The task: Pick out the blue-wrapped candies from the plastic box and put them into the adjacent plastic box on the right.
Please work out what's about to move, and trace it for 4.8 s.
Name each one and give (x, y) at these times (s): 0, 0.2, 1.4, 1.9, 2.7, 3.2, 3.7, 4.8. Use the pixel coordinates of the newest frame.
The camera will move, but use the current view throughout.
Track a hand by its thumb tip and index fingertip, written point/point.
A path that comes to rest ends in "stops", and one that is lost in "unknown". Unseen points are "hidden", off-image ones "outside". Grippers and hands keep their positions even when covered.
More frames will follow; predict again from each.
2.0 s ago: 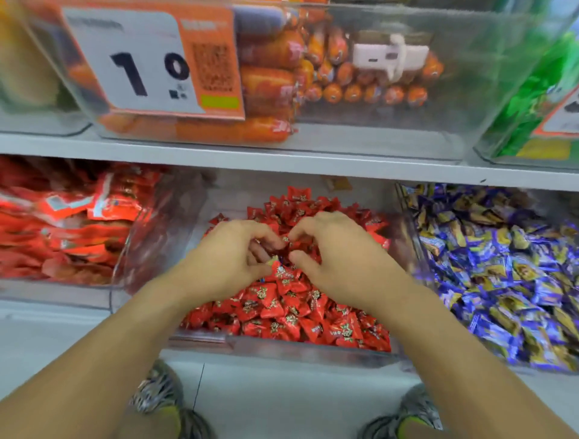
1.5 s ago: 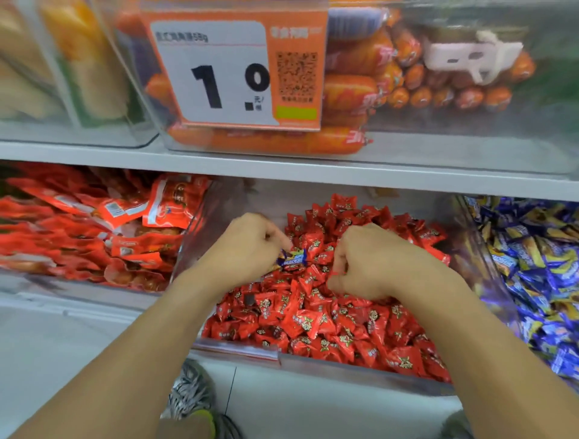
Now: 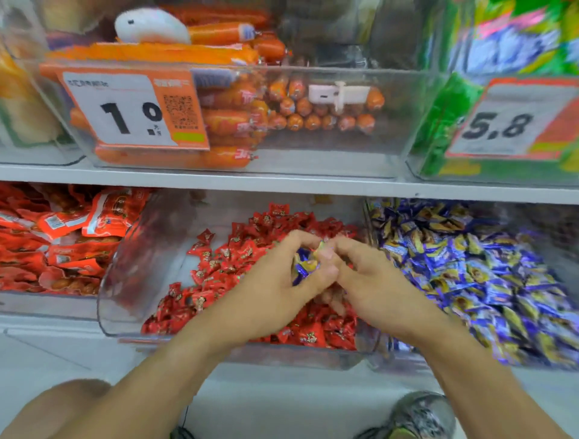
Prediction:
blue-wrapped candy: (305, 265) (303, 261) hidden hidden hidden hidden (238, 254) hidden
blue-wrapped candy: hidden hidden hidden hidden (281, 282) (281, 290) (261, 264) hidden
left hand: (332, 268)/(329, 254) (328, 261)/(336, 258) (239, 305)/(242, 281) (273, 284)/(277, 284) (272, 293)/(285, 286) (262, 297)/(272, 297) (272, 249)/(267, 243) (244, 225)/(245, 227)
right hand: (317, 248)/(316, 268) (355, 243)/(336, 249) (299, 299)/(300, 279) (295, 266)/(288, 273) (286, 281)/(277, 270) (278, 298)/(282, 277) (265, 264)/(264, 262) (292, 224)/(287, 219)

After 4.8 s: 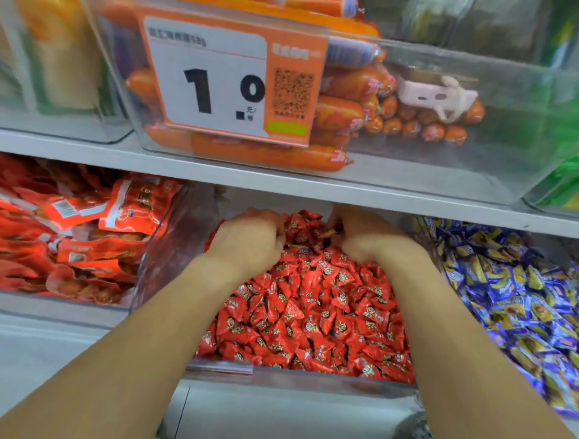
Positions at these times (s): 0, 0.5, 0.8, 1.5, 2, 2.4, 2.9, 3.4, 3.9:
blue-wrapped candy: hidden hidden (298, 237) (292, 254) (287, 267) (286, 265) (334, 279) hidden hidden
blue-wrapped candy: hidden (334, 243) (331, 244) (325, 295) (325, 295) (319, 286) (367, 290) hidden hidden
left hand: (282, 232)/(282, 233) (299, 242)/(300, 242) (294, 227)/(294, 237) (323, 305)/(316, 275) (317, 272)/(299, 274) (314, 266)/(299, 269) (357, 237)/(357, 256) (574, 264)/(529, 264) (429, 345)/(408, 296)
right hand: (334, 236)/(327, 229) (327, 226)/(331, 221) (323, 222)/(330, 228) (321, 237)/(330, 243) (326, 275)/(327, 255) (312, 273)/(318, 270) (357, 249)/(350, 248) outside (478, 277)/(460, 257)

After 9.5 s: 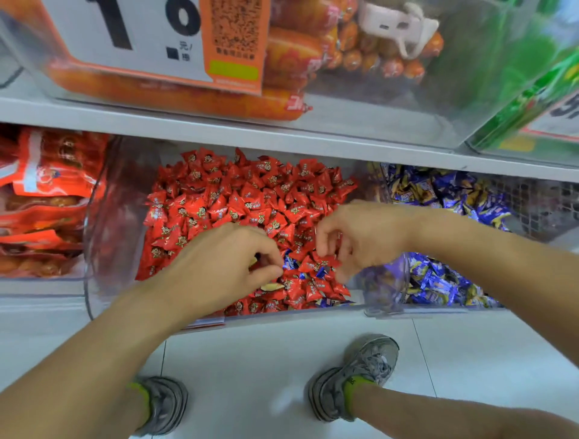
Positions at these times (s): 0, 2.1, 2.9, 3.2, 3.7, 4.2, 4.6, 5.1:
blue-wrapped candy: (254, 262) hidden (261, 255) (253, 241) (294, 238) (394, 223) hidden hidden
blue-wrapped candy: (289, 262) (289, 262) (288, 262) (294, 261) (326, 241) (452, 242) hidden hidden
right hand: (337, 282)/(319, 257) (307, 305)/(309, 303) (290, 267)/(289, 250) (297, 272)/(288, 251) (302, 261)/(308, 229) (421, 237)/(438, 235) (479, 225)/(494, 180) (330, 276)/(317, 256)

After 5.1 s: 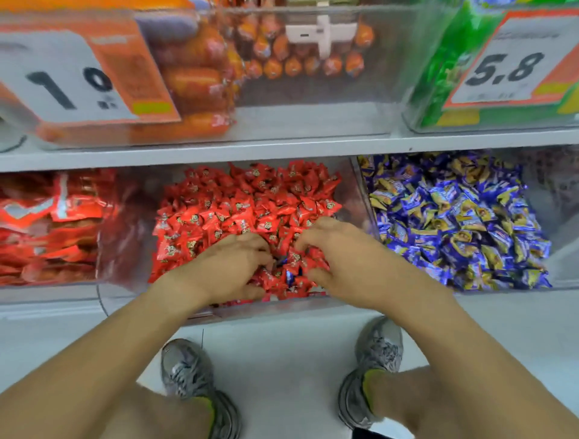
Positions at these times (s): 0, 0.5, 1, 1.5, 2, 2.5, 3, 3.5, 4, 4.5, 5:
blue-wrapped candy: (288, 272) (261, 260) (275, 261) (269, 262) (261, 257) (259, 247) (279, 257) hidden hidden hidden hidden
blue-wrapped candy: hidden (289, 275) (289, 275) (289, 275) (289, 275) (289, 259) hidden hidden hidden hidden hidden
left hand: (270, 294)/(277, 267) (267, 260)/(238, 275) (277, 264)/(275, 245) (267, 243)/(270, 248) (266, 266)/(278, 251) (259, 226)/(275, 227) (293, 250)/(292, 244) (253, 231)/(243, 248) (245, 215)/(253, 226) (250, 209)/(256, 217) (246, 215)/(261, 214)
right hand: (309, 269)/(296, 250) (307, 266)/(290, 253) (308, 276)/(283, 263) (287, 256)/(287, 248) (313, 282)/(308, 265) (291, 266)/(295, 258) (305, 250)/(304, 238) (298, 238)/(277, 234) (307, 228)/(286, 191) (317, 205)/(280, 179) (315, 252)/(271, 229)

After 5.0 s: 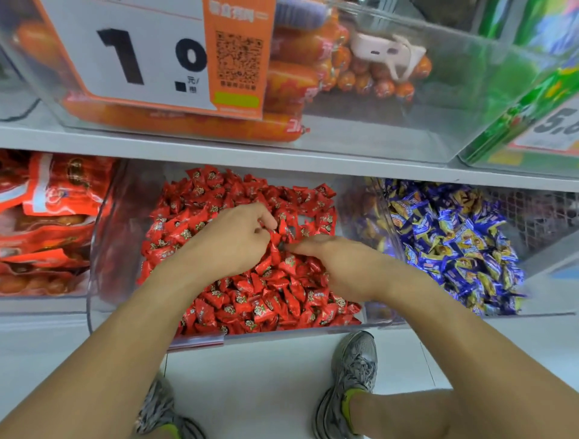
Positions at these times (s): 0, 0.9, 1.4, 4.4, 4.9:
left hand: (262, 226)/(277, 226) (375, 237)/(368, 198) (311, 296)/(299, 269) unknown
right hand: (330, 270)/(282, 242) (347, 249)/(342, 234) (385, 215)/(379, 210) unknown

